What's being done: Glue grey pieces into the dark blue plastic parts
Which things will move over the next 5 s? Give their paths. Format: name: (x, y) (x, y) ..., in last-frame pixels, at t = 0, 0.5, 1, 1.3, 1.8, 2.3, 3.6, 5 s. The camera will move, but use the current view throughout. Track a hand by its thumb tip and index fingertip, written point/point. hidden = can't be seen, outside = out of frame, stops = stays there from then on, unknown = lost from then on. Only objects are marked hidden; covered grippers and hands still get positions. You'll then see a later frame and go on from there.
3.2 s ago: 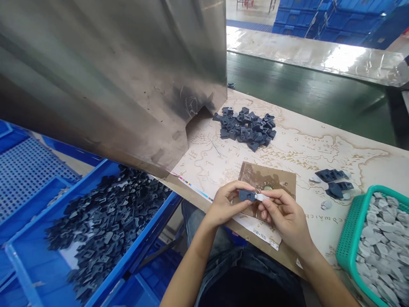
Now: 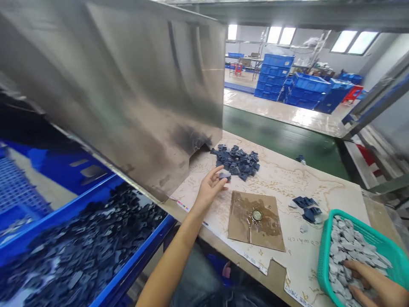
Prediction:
dark blue plastic part: (224, 175) (211, 194) (214, 197) (220, 202) (220, 200) (219, 199) (219, 202) (256, 223)
small grey piece: hidden hidden hidden (365, 261) (269, 227) (257, 213) (252, 209) (268, 223)
left hand: (228, 178)/(226, 170) (219, 196)/(214, 189) (218, 196)/(216, 193) (220, 202)/(216, 198) (224, 202)/(221, 198) (224, 202)/(222, 199) (225, 208)/(225, 202) (254, 234)/(245, 234)

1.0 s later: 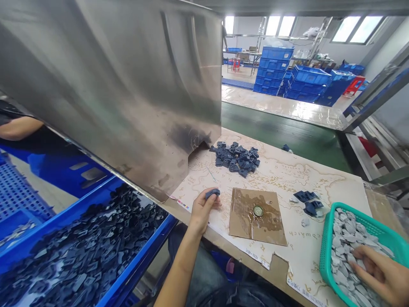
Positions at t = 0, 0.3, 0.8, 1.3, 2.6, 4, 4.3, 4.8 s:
dark blue plastic part: (212, 194) (213, 198) (217, 196) (218, 196) (219, 200) (244, 226) (242, 227) (297, 176)
small grey piece: hidden (371, 250) (267, 223) (257, 209) (252, 204) (259, 226) (254, 226) (304, 175)
left hand: (217, 192)/(215, 189) (219, 198)/(215, 195) (223, 198)/(221, 195) (223, 198)/(221, 195) (224, 204)/(224, 198) (253, 229)/(245, 229) (253, 230)/(245, 230) (244, 178)/(243, 169)

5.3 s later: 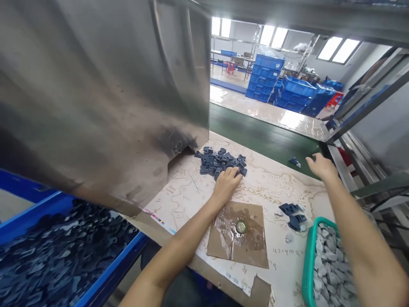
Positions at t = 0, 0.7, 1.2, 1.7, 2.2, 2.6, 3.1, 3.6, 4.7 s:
dark blue plastic part: hidden (233, 221) (205, 276) (199, 261) (195, 249) (208, 257) (233, 264) (229, 260) (217, 160)
small grey piece: hidden hidden (247, 240) (250, 228) (241, 224) (253, 225) (244, 253) (238, 259) (289, 164)
left hand: (238, 180)/(240, 178) (237, 214)/(232, 204) (213, 265)/(217, 242) (213, 255)/(212, 243) (213, 247)/(205, 230) (216, 253)/(220, 234) (236, 268)/(242, 262) (233, 266)/(239, 260) (227, 186)/(230, 181)

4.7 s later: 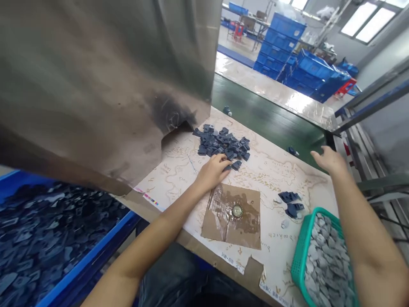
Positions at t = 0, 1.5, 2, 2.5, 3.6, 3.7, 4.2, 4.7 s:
dark blue plastic part: hidden (210, 257) (202, 246) (203, 252) (205, 267) (205, 262) (282, 163) (321, 175)
small grey piece: hidden (247, 260) (229, 242) (229, 236) (219, 263) (218, 258) (288, 163) (326, 179)
left hand: (228, 171)/(231, 166) (219, 255)/(217, 238) (213, 240)/(217, 227) (216, 249)/(218, 240) (215, 277)/(218, 267) (218, 272)/(220, 264) (201, 193)/(203, 189) (212, 176)/(211, 163)
right hand: (307, 148)/(309, 154) (250, 246)/(247, 241) (240, 217)/(239, 211) (236, 224)/(234, 222) (221, 278)/(216, 287) (219, 275)/(216, 283) (285, 147)/(285, 153) unknown

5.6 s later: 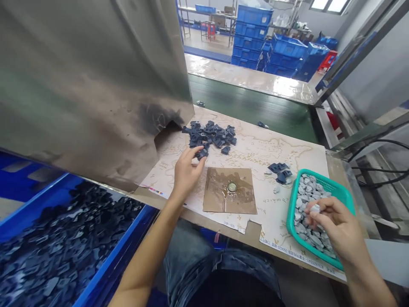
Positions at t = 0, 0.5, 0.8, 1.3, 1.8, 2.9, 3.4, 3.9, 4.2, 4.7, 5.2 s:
dark blue plastic part: (201, 153) (210, 206) (202, 203) (185, 203) (191, 210) (198, 211) (266, 124) (275, 128) stops
small grey piece: (314, 210) (228, 204) (228, 191) (222, 184) (210, 204) (208, 208) (270, 124) (279, 130) stops
dark blue plastic part: hidden hidden hidden hidden hidden hidden hidden (199, 151) (197, 155) (199, 183) (200, 184)
left hand: (204, 159)/(204, 149) (234, 206)/(234, 201) (214, 203)/(216, 198) (200, 208)/(204, 200) (210, 216)/(202, 208) (209, 222)/(208, 219) (207, 155)/(202, 147) (198, 155)/(199, 150) (192, 156)/(192, 156) (203, 185)/(192, 174) (204, 187)/(195, 177)
right hand: (308, 208)/(318, 215) (231, 207)/(231, 207) (236, 196)/(231, 191) (232, 184)/(227, 187) (217, 208)/(219, 207) (204, 212)/(218, 223) (271, 124)/(276, 130) unknown

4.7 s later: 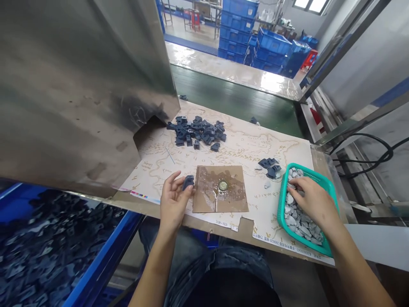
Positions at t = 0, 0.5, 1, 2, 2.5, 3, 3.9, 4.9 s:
dark blue plastic part: (188, 182) (189, 182) (192, 184) (192, 186) (196, 201) (189, 200) (192, 212) hidden
small grey piece: hidden (289, 188) (232, 182) (219, 181) (222, 191) (226, 181) (203, 210) hidden
left hand: (192, 183)/(179, 172) (193, 185)/(183, 175) (196, 187)/(192, 181) (194, 189)/(196, 182) (202, 200)/(200, 194) (196, 197)/(196, 194) (198, 210)/(203, 208) (201, 147)/(201, 140)
right hand: (289, 185)/(287, 186) (285, 189)/(283, 185) (230, 187)/(233, 183) (224, 183)/(220, 183) (221, 192)/(218, 187) (225, 187)/(223, 180) (214, 214)/(195, 215) unknown

